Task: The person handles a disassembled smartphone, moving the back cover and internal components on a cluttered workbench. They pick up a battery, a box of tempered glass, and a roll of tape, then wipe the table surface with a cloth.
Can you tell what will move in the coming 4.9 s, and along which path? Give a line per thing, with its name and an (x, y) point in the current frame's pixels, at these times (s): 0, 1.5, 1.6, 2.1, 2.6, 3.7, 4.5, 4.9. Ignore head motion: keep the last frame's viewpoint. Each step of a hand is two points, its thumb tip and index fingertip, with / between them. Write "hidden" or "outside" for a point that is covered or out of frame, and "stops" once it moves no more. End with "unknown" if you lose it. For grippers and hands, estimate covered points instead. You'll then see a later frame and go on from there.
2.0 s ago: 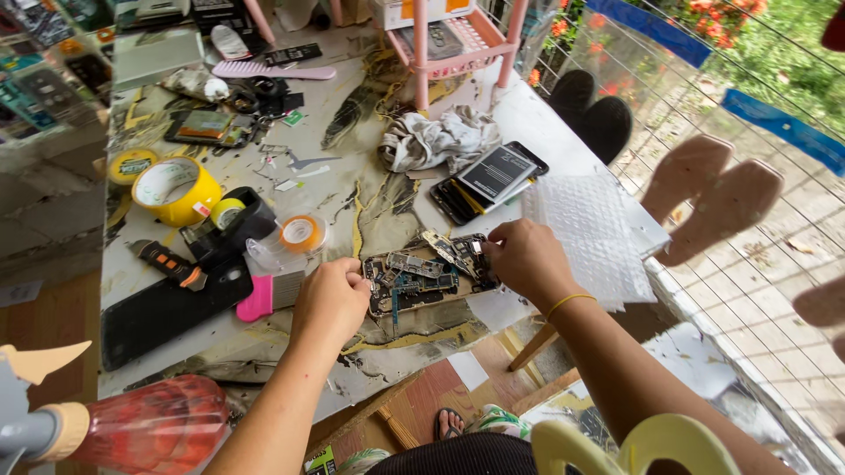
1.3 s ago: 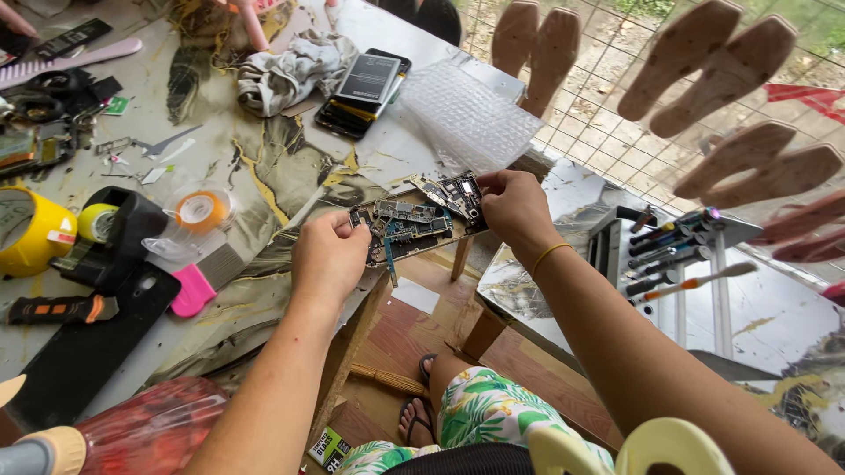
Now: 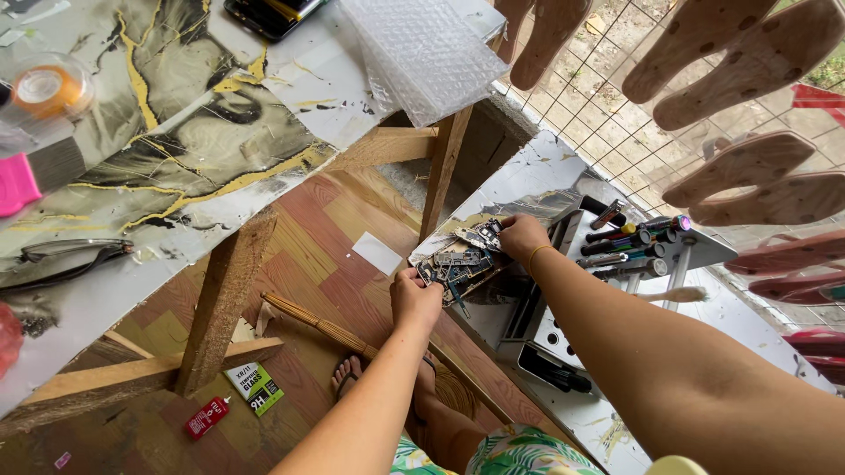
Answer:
disassembled phone frame with circuit boards: (462, 260) (428, 241) stops
stack of black phone parts and battery: (275, 12) (301, 0) (303, 5) (345, 9) (741, 219) (690, 429) (664, 411) (664, 411)
bubble wrap sheets: (422, 53) (396, 66) (396, 65) (427, 69) outside outside outside outside
left hand: (438, 286)/(416, 274) (327, 61)/outside (330, 63)/outside (368, 62)/outside (733, 284)/(704, 165) outside/(683, 396) outside outside
right hand: (503, 234)/(500, 224) (372, 53)/(443, 53) (370, 51)/(427, 62) (420, 45)/(445, 42) outside outside (466, 116)/(467, 104) (357, 62)/(352, 54)

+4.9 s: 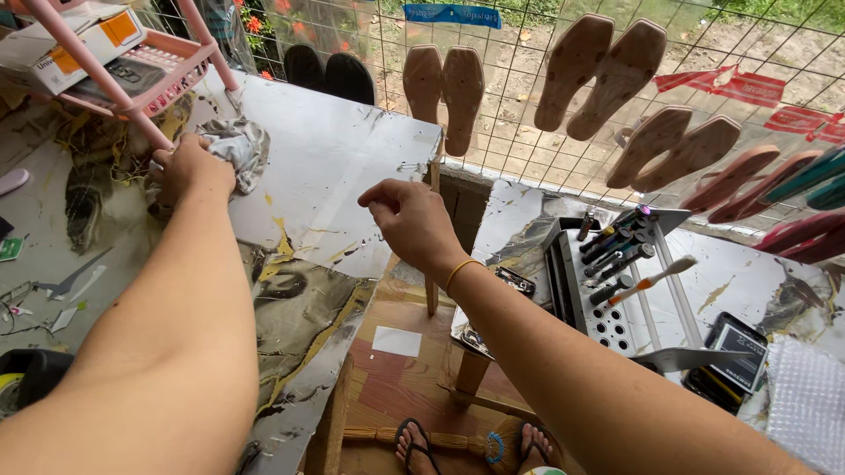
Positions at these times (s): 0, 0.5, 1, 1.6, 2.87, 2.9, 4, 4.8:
grey-white cloth rag: (227, 152) (170, 63) (381, 130) (272, 114) (299, 192) (299, 205) (335, 164) (367, 146)
left hand: (222, 164)/(205, 143) (144, 2)/outside (254, 209)/(247, 194) (228, 227)/(216, 219) (180, 306)/(181, 291) (180, 306)/(182, 291) (223, 265)/(211, 260) (234, 256)/(232, 253)
right hand: (373, 205)/(363, 200) (279, 17)/(258, 47) (339, 159)/(365, 110) (265, 94)/(245, 85) (294, 210)/(272, 198) (291, 224)/(264, 214) (331, 170)/(313, 148) (350, 143)/(345, 134)

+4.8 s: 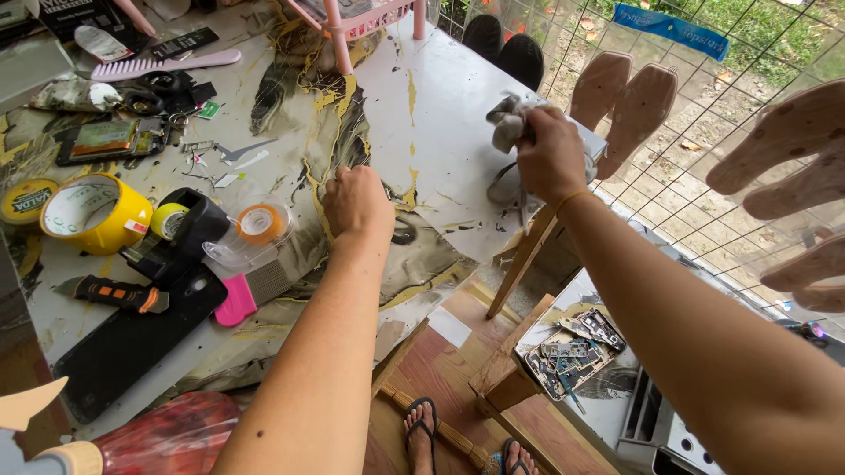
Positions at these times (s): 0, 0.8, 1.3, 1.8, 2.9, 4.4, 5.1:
grey-white cloth rag: (526, 139) (514, 160) (457, 239) (432, 248) (466, 241) (504, 238) (416, 269)
left hand: (368, 192)/(366, 188) (367, 196)/(361, 196) (355, 222)/(342, 208) (367, 304)/(360, 291) (410, 268)/(406, 251) (450, 399)/(453, 393) (335, 413)/(344, 410)
right hand: (520, 131)/(518, 121) (498, 144)/(490, 132) (449, 248)/(424, 228) (408, 266)/(390, 245) (448, 255)/(433, 230) (488, 251)/(477, 226) (389, 301)/(371, 282)

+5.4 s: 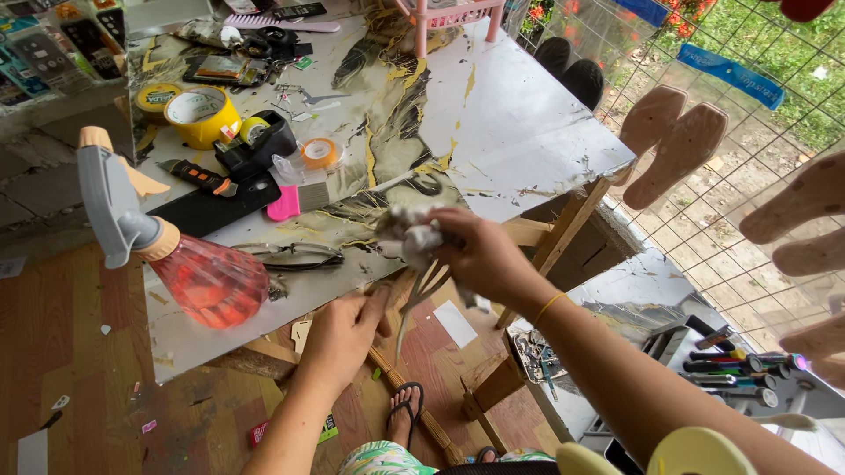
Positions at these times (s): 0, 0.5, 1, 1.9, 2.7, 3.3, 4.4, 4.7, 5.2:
disassembled phone frame with circuit boards: (537, 356) (537, 356) (537, 356) (537, 356) (537, 356) (537, 356) (537, 356) (537, 356) (567, 359)
grey-white cloth rag: (416, 237) (581, 265) (640, 237) (657, 212) (411, 195) (429, 114) (415, 160) stops
left hand: (384, 295)/(380, 320) (577, 205)/(581, 183) (586, 160)/(582, 163) (609, 182)/(605, 184) (381, 236)/(382, 245) (348, 187)/(337, 217) (319, 186)/(323, 183) (372, 171)/(367, 167) (494, 246)/(489, 246)
right hand: (432, 253)/(421, 228) (590, 245)/(590, 231) (661, 216)/(664, 206) (676, 185)/(679, 175) (425, 194)/(411, 172) (392, 115)/(389, 105) (358, 61)/(373, 72) (497, 186)/(509, 196) (574, 345)/(583, 346)

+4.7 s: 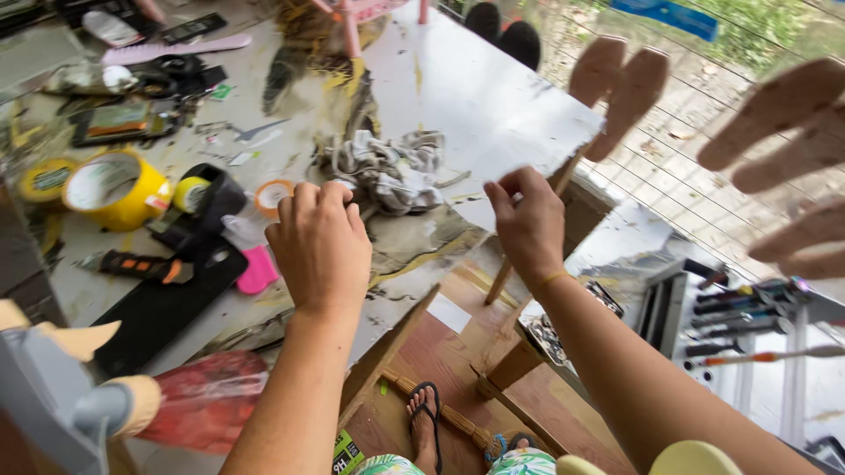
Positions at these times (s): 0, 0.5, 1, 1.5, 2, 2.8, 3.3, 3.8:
disassembled phone frame with circuit boards: (561, 332) (587, 340) (573, 340) (573, 340) (573, 340) hidden hidden hidden
grey-white cloth rag: (383, 172) (383, 172) (383, 172) (378, 191) (446, 149) (403, 145) (403, 138) (402, 135)
left hand: (354, 206)/(347, 203) (506, 258)/(500, 258) (367, 191)/(360, 185) (336, 217)/(302, 188) (303, 207)/(263, 182) (279, 208)/(259, 193) (283, 216)/(268, 198) (282, 215)/(272, 200)
right hand: (490, 188)/(504, 194) (588, 321)/(595, 319) (452, 161)/(455, 144) (414, 181)/(392, 151) (410, 167)/(432, 130) (361, 176)/(363, 137) (367, 175)/(362, 133) (369, 169)/(365, 125)

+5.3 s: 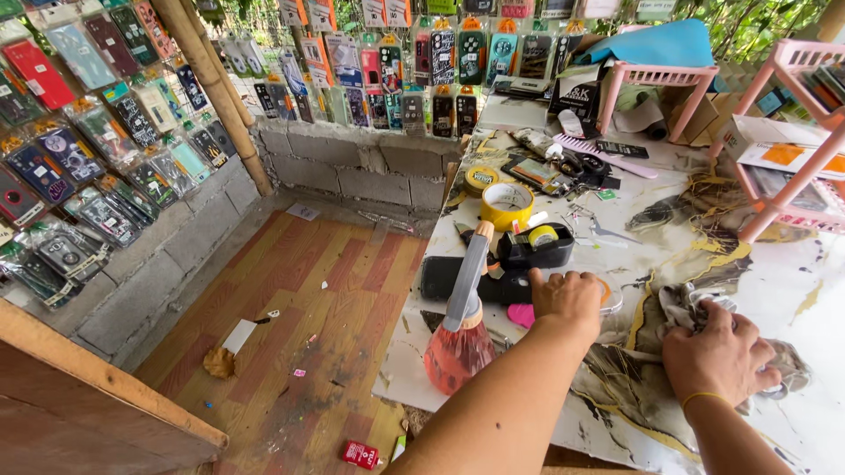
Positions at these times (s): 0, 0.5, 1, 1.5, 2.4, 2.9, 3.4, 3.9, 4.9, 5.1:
grey-white cloth rag: (726, 332) (728, 332) (728, 331) (730, 332) (691, 311) (680, 343) stops
clear plastic container with orange tape roll: (601, 293) (596, 293) (596, 291) (594, 290) (592, 258) (632, 264) (638, 242) (639, 247) (746, 280) (750, 301)
left hand: (583, 296)/(585, 290) (575, 307)/(579, 290) (575, 307)/(581, 296) (573, 305)/(587, 285) (581, 280)/(580, 254) (613, 285)/(617, 256) (619, 274)/(621, 236) (633, 275)/(621, 242) (701, 282)/(714, 287) (740, 282)/(716, 270)
right hand: (676, 337)/(704, 305) (676, 336)/(705, 303) (684, 340)/(704, 302) (684, 340)/(706, 305) (708, 291)/(719, 280) (685, 264)/(695, 270) (695, 270)/(697, 254) (726, 290)/(691, 282) (791, 284)/(770, 275) (789, 307)/(776, 293)

